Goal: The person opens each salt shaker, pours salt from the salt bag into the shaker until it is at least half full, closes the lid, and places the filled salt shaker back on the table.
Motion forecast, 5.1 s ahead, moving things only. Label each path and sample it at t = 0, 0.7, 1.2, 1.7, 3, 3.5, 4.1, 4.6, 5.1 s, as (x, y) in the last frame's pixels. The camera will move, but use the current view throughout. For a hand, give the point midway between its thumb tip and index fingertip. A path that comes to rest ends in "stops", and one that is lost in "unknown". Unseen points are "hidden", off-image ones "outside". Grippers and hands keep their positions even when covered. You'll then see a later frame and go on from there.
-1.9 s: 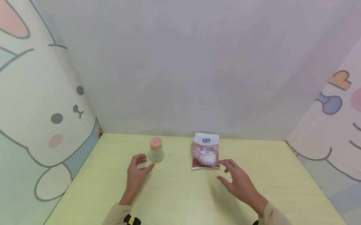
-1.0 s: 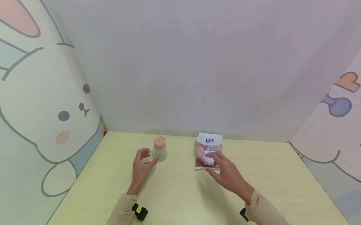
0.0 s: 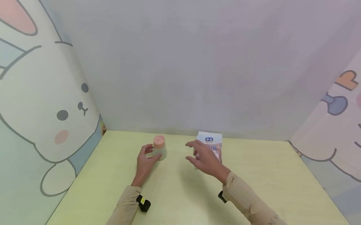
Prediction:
right hand: (186, 154) (175, 145) (166, 142) (161, 141) (155, 144) (155, 147) (154, 143) stops

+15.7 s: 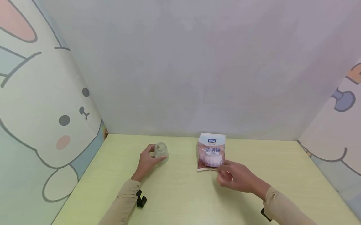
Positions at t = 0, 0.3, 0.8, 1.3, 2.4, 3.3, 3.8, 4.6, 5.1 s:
pink salt shaker lid: (223, 179) (230, 184) (238, 190) (243, 194) (249, 199) (250, 202) stops
left hand: (161, 153) (161, 153) (161, 153) (162, 153) (162, 153) (163, 140) (168, 138) (176, 134) (183, 134)
right hand: (221, 181) (228, 186) (235, 191) (241, 196) (245, 201) (247, 186) (245, 177) (243, 169) (237, 167)

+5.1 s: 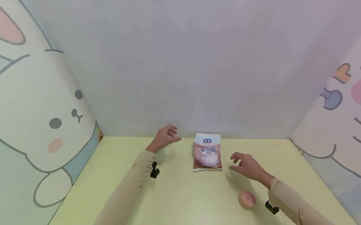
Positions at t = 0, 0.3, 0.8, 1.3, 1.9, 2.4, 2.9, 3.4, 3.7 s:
left hand: (179, 135) (182, 133) (188, 133) (196, 133) (200, 132) (203, 135) (205, 137) (207, 137) (209, 138)
right hand: (232, 166) (230, 166) (227, 165) (223, 166) (221, 165) (220, 170) stops

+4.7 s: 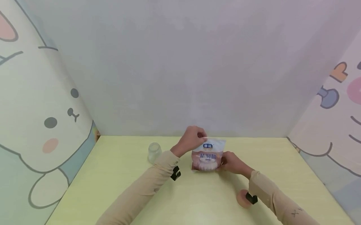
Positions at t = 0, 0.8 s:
left hand: (208, 141) (201, 140)

